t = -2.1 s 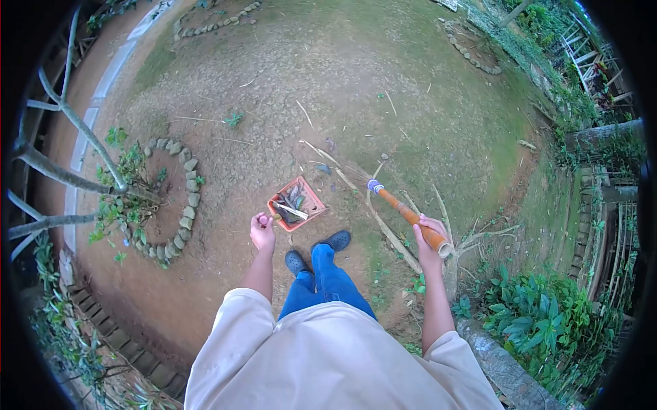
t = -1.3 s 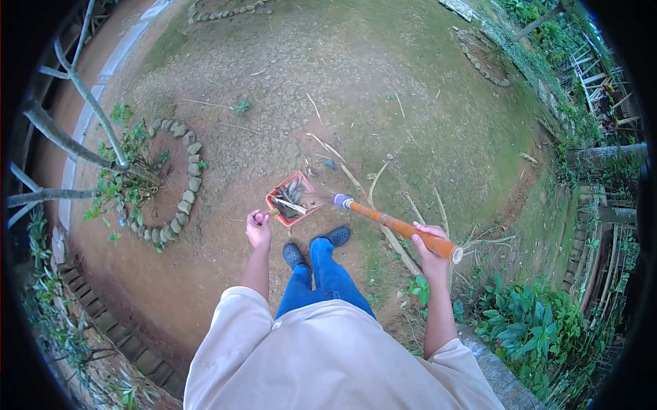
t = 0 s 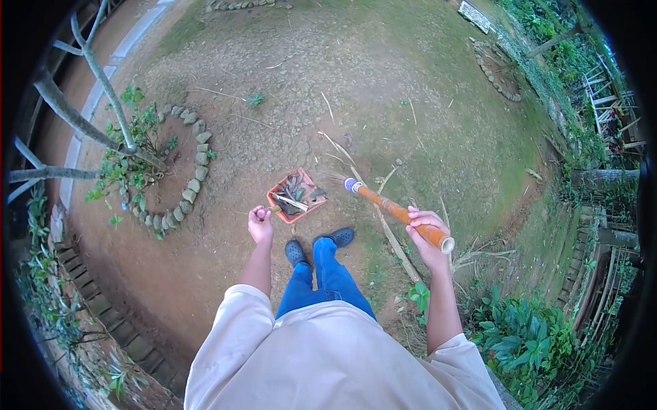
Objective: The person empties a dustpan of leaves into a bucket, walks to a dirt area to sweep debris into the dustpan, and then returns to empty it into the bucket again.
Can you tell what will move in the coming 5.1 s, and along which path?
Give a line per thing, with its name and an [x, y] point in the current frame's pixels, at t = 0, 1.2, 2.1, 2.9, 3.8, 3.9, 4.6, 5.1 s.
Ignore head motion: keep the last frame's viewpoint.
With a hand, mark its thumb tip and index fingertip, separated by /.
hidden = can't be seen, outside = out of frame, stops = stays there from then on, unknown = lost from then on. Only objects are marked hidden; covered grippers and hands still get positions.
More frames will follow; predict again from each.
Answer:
stick broom with orange bamboo handle: [384, 203] [366, 205] [353, 230] [342, 211] [337, 219] [335, 214] [315, 231] [368, 216]
orange long-handled dustpan: [296, 196] [286, 198] [286, 206] [279, 208] [273, 213] [270, 214] [260, 216] [273, 203]
left hand: [269, 212]/[261, 207] [266, 216]/[257, 211] [266, 225]/[257, 219] [262, 225]/[253, 220] [248, 233]/[239, 229] [245, 235]/[236, 230] [241, 232]/[232, 228] [247, 219]/[237, 214]
right hand: [408, 228]/[413, 225] [398, 226]/[401, 218] [370, 249]/[375, 245] [356, 232]/[360, 227] [361, 240]/[365, 233] [355, 235]/[359, 229] [349, 248]/[352, 243] [399, 240]/[404, 235]

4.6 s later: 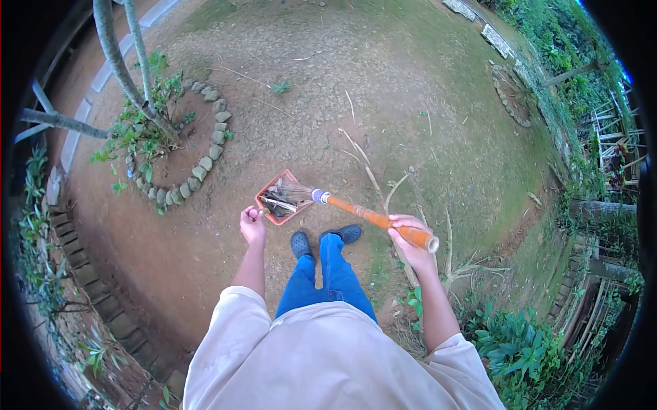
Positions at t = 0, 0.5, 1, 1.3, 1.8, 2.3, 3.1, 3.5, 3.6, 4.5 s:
stick broom with orange bamboo handle: [359, 211] [413, 202] [455, 174] [472, 162] [454, 130] [432, 106] [395, 87] [416, 91] [418, 92] [390, 86]
orange long-handled dustpan: [283, 198] [300, 186] [338, 157] [353, 138] [349, 103] [340, 73] [336, 77] [337, 79] [337, 80] [329, 79]
left hand: [262, 212]/[252, 206] [271, 198]/[262, 192] [303, 159]/[295, 151] [315, 133]/[307, 125] [315, 84]/[313, 77] [321, 63]/[321, 56] [319, 68]/[319, 62] [314, 64]/[314, 58] [314, 65]/[314, 59] [309, 67]/[308, 60]
right hand: [390, 231]/[395, 225] [437, 228]/[443, 223] [470, 196]/[475, 193] [482, 182]/[487, 180] [463, 149]/[468, 149] [437, 121]/[442, 120] [409, 107]/[414, 107] [419, 107]/[425, 106] [420, 108]/[426, 106] [388, 99]/[394, 99]

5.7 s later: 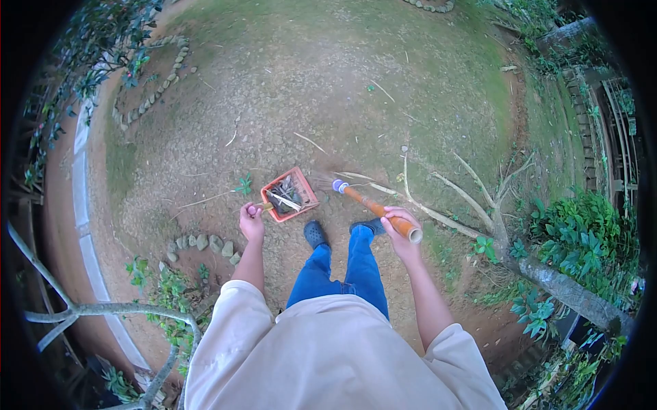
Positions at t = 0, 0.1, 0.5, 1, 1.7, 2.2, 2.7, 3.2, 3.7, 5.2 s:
stick broom with orange bamboo handle: [365, 202] [367, 206] [387, 197] [373, 194] [377, 189] [344, 137] [296, 54] [251, 24] [222, 29] outside
orange long-handled dustpan: [289, 195] [289, 195] [290, 194] [290, 195] [281, 194] [260, 177] [225, 134] [212, 120] [200, 119] [217, 75]
left hand: [259, 210]/[250, 204] [260, 209]/[251, 202] [261, 211]/[250, 205] [259, 215]/[251, 207] [252, 208]/[243, 202] [225, 193]/[216, 191] [202, 161]/[194, 163] [191, 150]/[185, 154] [186, 143]/[179, 148] [199, 93]/[191, 97]
right hand: [383, 221]/[388, 216] [388, 222]/[393, 219] [409, 219]/[415, 215] [386, 217]/[390, 214] [408, 210]/[416, 205] [385, 153]/[392, 146] [329, 50]/[332, 45] [271, 21]/[273, 15] [238, 23]/[238, 19] outside

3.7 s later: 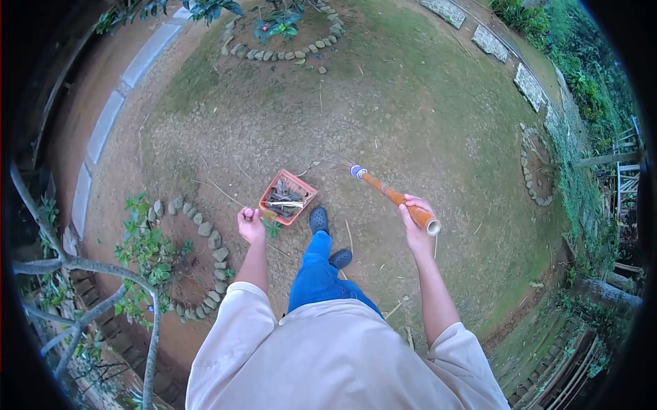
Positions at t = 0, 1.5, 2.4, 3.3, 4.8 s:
stick broom with orange bamboo handle: [385, 190] [457, 234] [453, 374] outside [425, 395]
orange long-handled dustpan: [287, 198] [336, 181] [442, 269] [425, 329] [425, 329]
left hand: [257, 211]/[248, 208] [306, 186]/[296, 179] [437, 240]/[440, 232] [432, 315]/[440, 311] [430, 314]/[437, 309]
right hand: [403, 207]/[408, 204] [470, 263]/[478, 262] [440, 391]/[442, 395] outside [411, 403]/[412, 406]

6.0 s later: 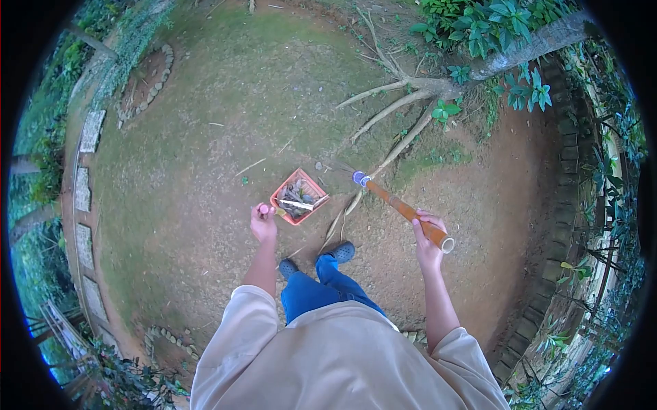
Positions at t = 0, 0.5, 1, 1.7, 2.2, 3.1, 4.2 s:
stick broom with orange bamboo handle: [391, 201] [376, 213] [411, 199] [400, 154] [323, 57] outside outside
orange long-handled dustpan: [299, 197] [293, 200] [293, 202] [269, 153] [222, 99] [224, 11] outside
left hand: [273, 209]/[263, 203] [270, 213]/[261, 208] [261, 204]/[251, 200] [226, 159]/[217, 155] [198, 105]/[192, 102] [197, 19]/[191, 19] outside
right hand: [415, 222]/[421, 219] [404, 226]/[411, 223] [441, 221]/[448, 219] [429, 164]/[439, 162] [352, 56]/[362, 50] outside outside

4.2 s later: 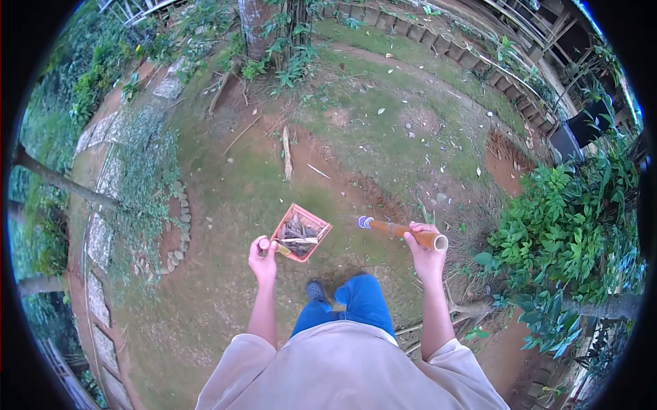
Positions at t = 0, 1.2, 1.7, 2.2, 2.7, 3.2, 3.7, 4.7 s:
stick broom with orange bamboo handle: [392, 229] [374, 137] [337, 106] [310, 128] [317, 110] [325, 127] [318, 115] [332, 117]
orange long-handled dustpan: [301, 233] [307, 158] [289, 157] [286, 161] [283, 159] stops
left hand: [274, 243]/[264, 236] [278, 162]/[271, 158] [279, 170]/[272, 164] [276, 181]/[270, 175] [272, 177]/[269, 171] [269, 178]/[266, 171] [269, 175]/[266, 169] [268, 171]/[265, 166]
right hand: [407, 235]/[414, 231] [383, 137]/[388, 134] [344, 118]/[348, 110] [317, 143]/[318, 134] [327, 122]/[329, 113] [339, 137]/[342, 132] [326, 124]/[328, 117] [345, 121]/[350, 116]

